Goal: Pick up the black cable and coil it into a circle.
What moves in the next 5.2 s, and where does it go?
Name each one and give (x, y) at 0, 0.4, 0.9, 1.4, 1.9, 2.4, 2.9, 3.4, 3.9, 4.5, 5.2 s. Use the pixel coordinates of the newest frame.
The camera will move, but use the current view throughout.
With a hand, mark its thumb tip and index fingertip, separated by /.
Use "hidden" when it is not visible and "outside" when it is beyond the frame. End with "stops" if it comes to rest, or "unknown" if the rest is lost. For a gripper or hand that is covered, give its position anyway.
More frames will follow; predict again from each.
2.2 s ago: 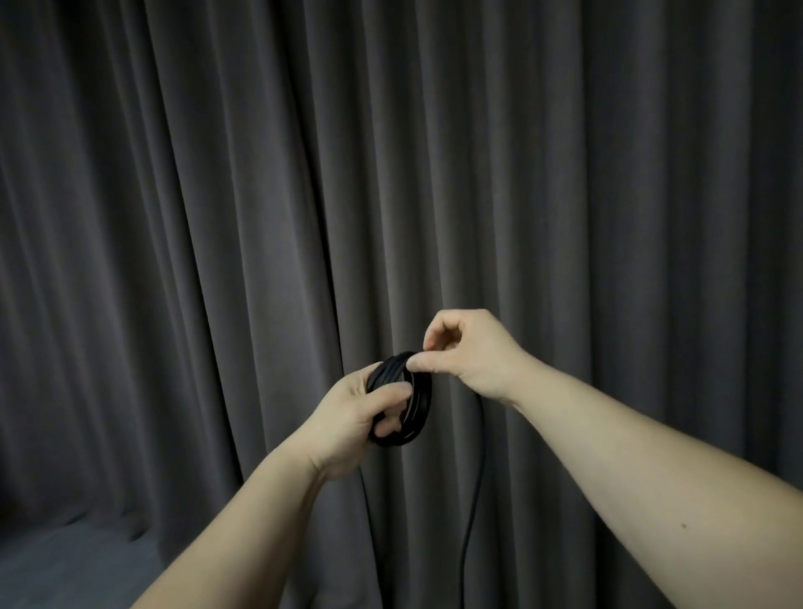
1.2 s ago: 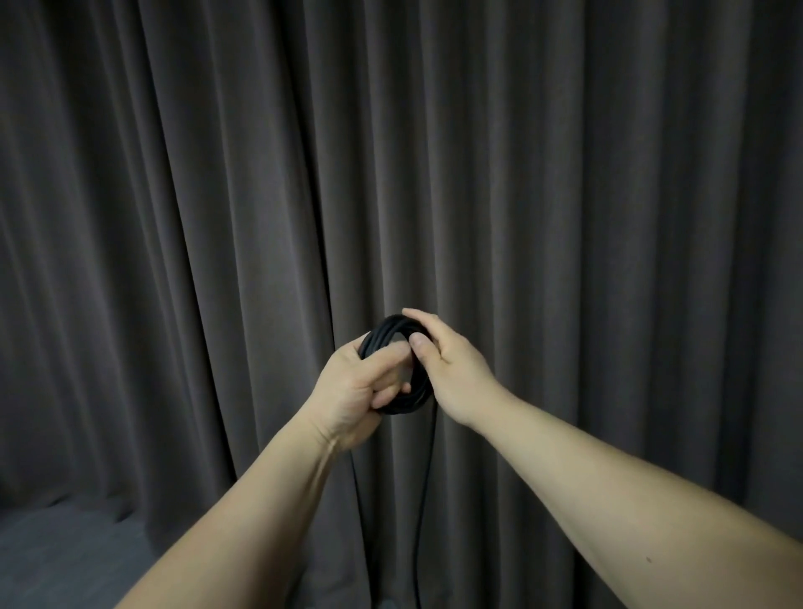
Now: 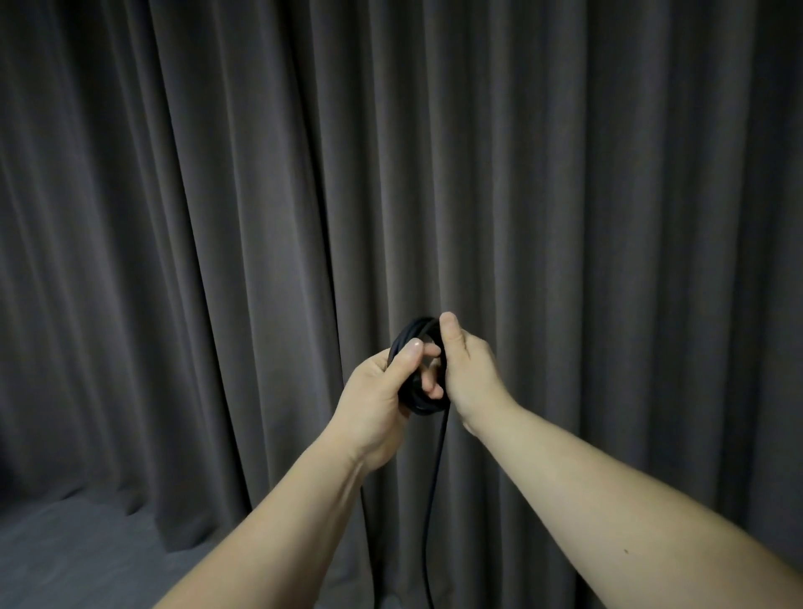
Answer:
black coiled cable: (420, 365) (385, 329) (338, 316) (376, 343) (397, 355) (406, 365) (420, 367) (431, 365) (342, 326) (377, 352) (415, 363)
left hand: (427, 339)/(439, 355) (378, 307)/(375, 319) (332, 294)/(337, 305) (383, 329)/(395, 338) (399, 357)/(388, 351) (391, 336)/(405, 352) (420, 351)/(408, 364) (439, 338)/(443, 350) (343, 309)/(343, 314) (383, 338)/(396, 346) (416, 342)/(417, 351)
right hand: (443, 310)/(420, 355) (418, 372)/(413, 366) (417, 379)/(400, 372) (397, 363)/(375, 364) (418, 335)/(430, 324) (427, 323)/(425, 322) (432, 319)/(421, 317) (448, 299)/(441, 344) (411, 395)/(386, 389) (399, 345)/(395, 341) (422, 316)/(424, 314)

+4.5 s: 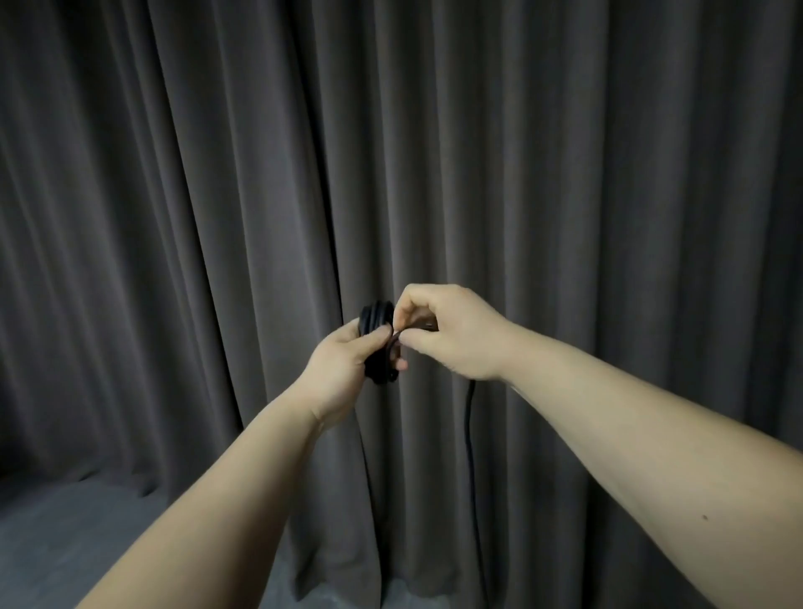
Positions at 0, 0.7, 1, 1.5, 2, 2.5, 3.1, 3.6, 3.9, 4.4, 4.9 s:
black coiled cable: (379, 343) (420, 354) (413, 353) (342, 299) (360, 339) (404, 374) (386, 336) (319, 308) (350, 332) (385, 356) (391, 374)
left hand: (386, 327)/(399, 336) (421, 332)/(422, 342) (395, 312)/(406, 339) (308, 273)/(320, 282) (368, 323)/(375, 335) (416, 363)/(401, 370) (343, 289)/(358, 319) (313, 288)/(318, 293) (368, 321)/(365, 327) (393, 321)/(397, 357) (397, 355)/(396, 358)
right hand: (403, 335)/(398, 331) (428, 304)/(430, 301) (429, 307)/(425, 306) (421, 382)/(408, 369) (409, 357)/(380, 363) (418, 335)/(420, 329) (436, 317)/(441, 329) (417, 390)/(396, 369) (393, 363)/(360, 365) (390, 347)/(429, 334) (421, 358)/(414, 344)

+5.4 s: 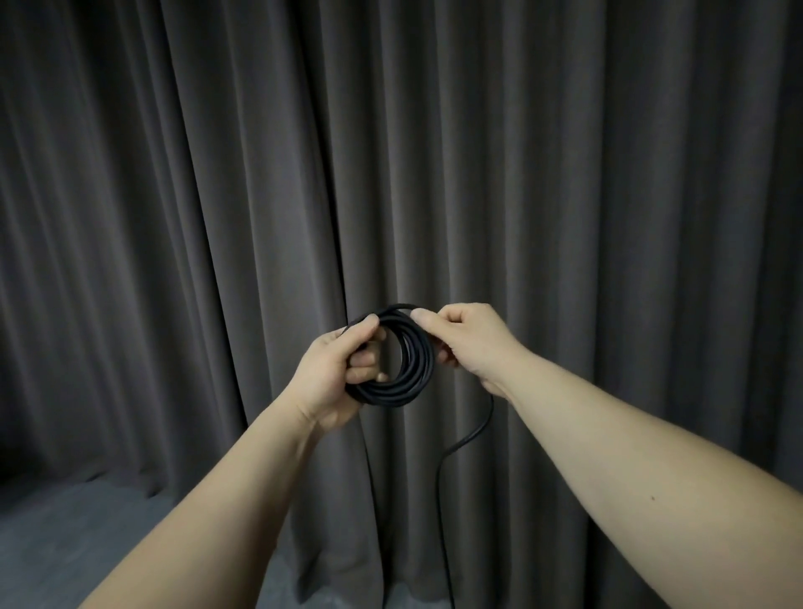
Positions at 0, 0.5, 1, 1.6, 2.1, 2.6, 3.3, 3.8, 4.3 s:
black coiled cable: (390, 357) (356, 340) (354, 327) (354, 332) (337, 337) (345, 337) (354, 349) (333, 328) (390, 367)
left hand: (375, 320)/(382, 337) (335, 307)/(332, 323) (322, 294)/(329, 312) (327, 297)/(328, 313) (314, 302)/(316, 322) (316, 300)/(318, 315) (360, 325)/(367, 345) (316, 302)/(324, 307) (382, 339)/(403, 343)
right hand: (411, 311)/(431, 335) (446, 354)/(458, 354) (413, 347)/(412, 357) (422, 360)/(424, 368) (416, 339)/(423, 361) (437, 323)/(433, 333) (385, 377)/(354, 383) (408, 403)/(394, 398) (394, 364)/(395, 353)

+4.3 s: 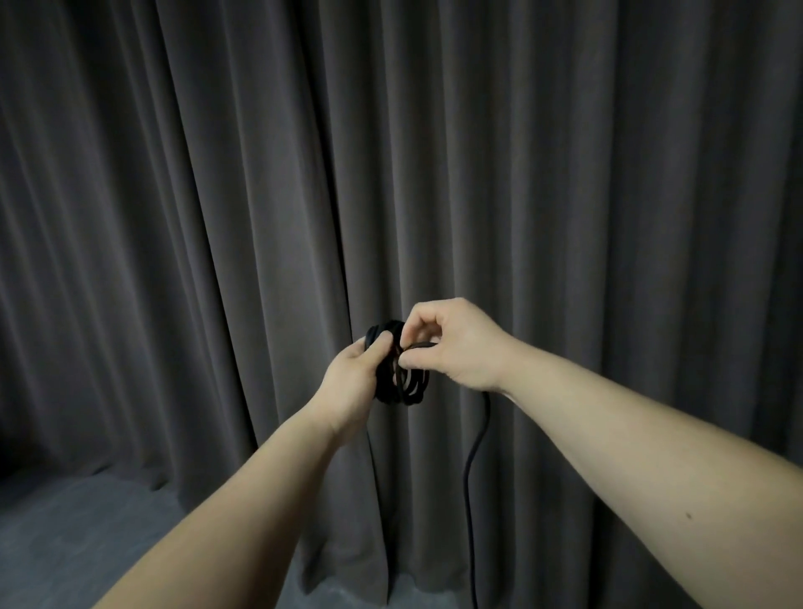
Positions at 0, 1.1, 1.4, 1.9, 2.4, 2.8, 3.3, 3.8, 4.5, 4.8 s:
black coiled cable: (397, 363) (432, 366) (447, 361) (447, 366) (383, 333) (363, 343) (350, 337) (380, 350) (355, 339) (376, 352)
left hand: (388, 333)/(409, 338) (432, 355)/(435, 346) (440, 340)/(451, 348) (445, 333)/(439, 360) (356, 294)/(357, 313) (330, 293)/(346, 319) (329, 317)/(343, 318) (379, 331)/(388, 342) (352, 323)/(351, 332) (375, 340)/(379, 342)
right hand: (401, 360)/(403, 348) (446, 301)/(427, 332) (460, 286)/(458, 339) (464, 292)/(453, 345) (432, 408)/(432, 401) (437, 375)/(426, 381) (404, 411)/(396, 413) (417, 373)/(404, 378) (460, 388)/(444, 400) (409, 383)/(392, 386)

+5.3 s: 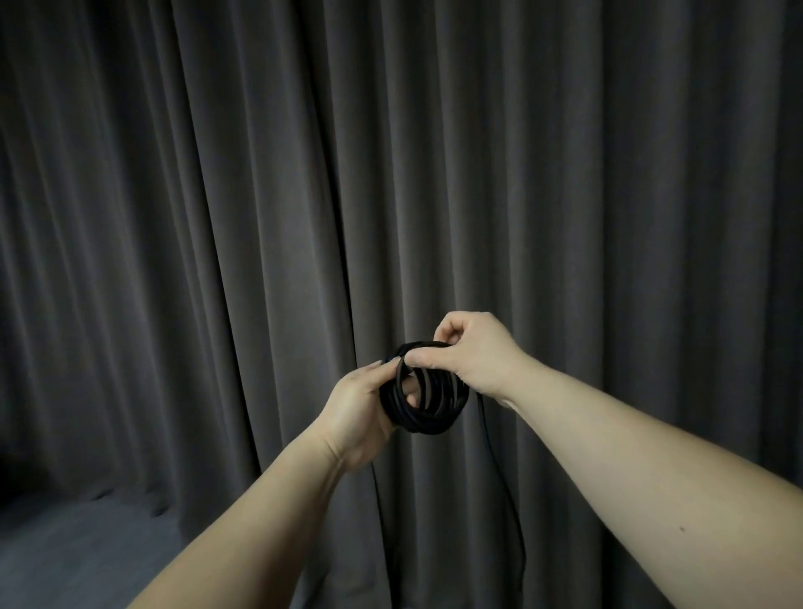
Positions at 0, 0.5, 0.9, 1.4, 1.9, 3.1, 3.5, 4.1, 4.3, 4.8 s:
black coiled cable: (424, 388) (408, 388) (425, 382) (437, 379) (350, 356) (406, 391) (414, 380) (338, 349) (351, 359) (314, 375)
left hand: (409, 359)/(425, 363) (395, 375)/(388, 377) (416, 369)/(415, 374) (444, 357)/(439, 374) (339, 335)/(338, 342) (405, 377)/(389, 383) (398, 348)/(391, 362) (320, 316)/(324, 336) (345, 321)/(344, 349) (297, 341)/(306, 362)
right hand: (402, 359)/(435, 350) (428, 351)/(434, 349) (442, 331)/(423, 340) (461, 315)/(443, 357) (444, 418)/(435, 406) (425, 357)/(434, 354) (440, 349)/(449, 354) (430, 371)/(408, 367) (406, 389)/(387, 392) (450, 391)/(447, 385)

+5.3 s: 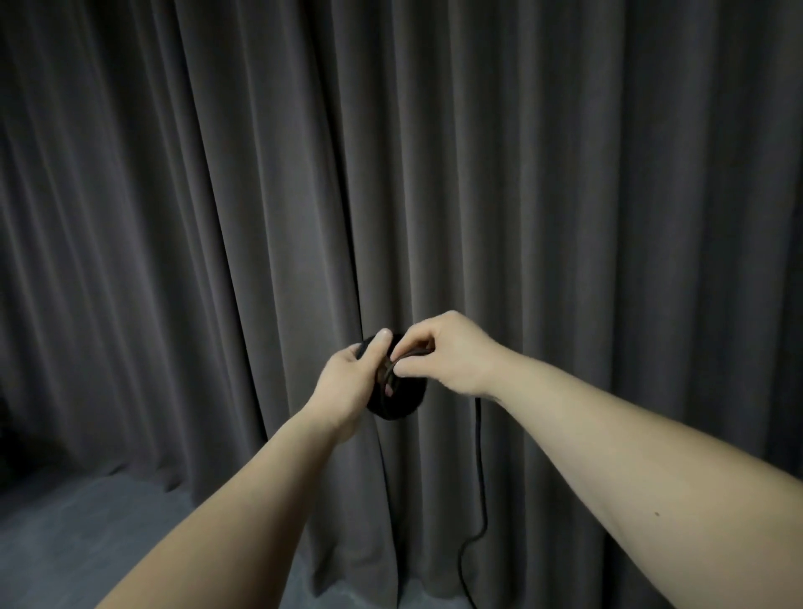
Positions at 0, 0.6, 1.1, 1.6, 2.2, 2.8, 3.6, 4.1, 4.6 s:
black coiled cable: (394, 377) (418, 365) (438, 362) (450, 362) (459, 361) (390, 335) (429, 374) (443, 395) (443, 372)
left hand: (389, 328)/(397, 360) (409, 357)/(397, 356) (431, 350)/(417, 352) (456, 352)/(453, 357) (465, 322)/(458, 343) (363, 295)/(367, 312) (417, 337)/(434, 352) (461, 396)/(455, 381) (440, 352)/(435, 367)
right hand: (394, 366)/(387, 360) (436, 323)/(425, 315) (449, 336)/(443, 340) (462, 327)/(445, 340) (484, 306)/(459, 335) (462, 375)/(455, 377) (416, 383)/(434, 362) (446, 386)/(451, 379) (470, 334)/(469, 332)

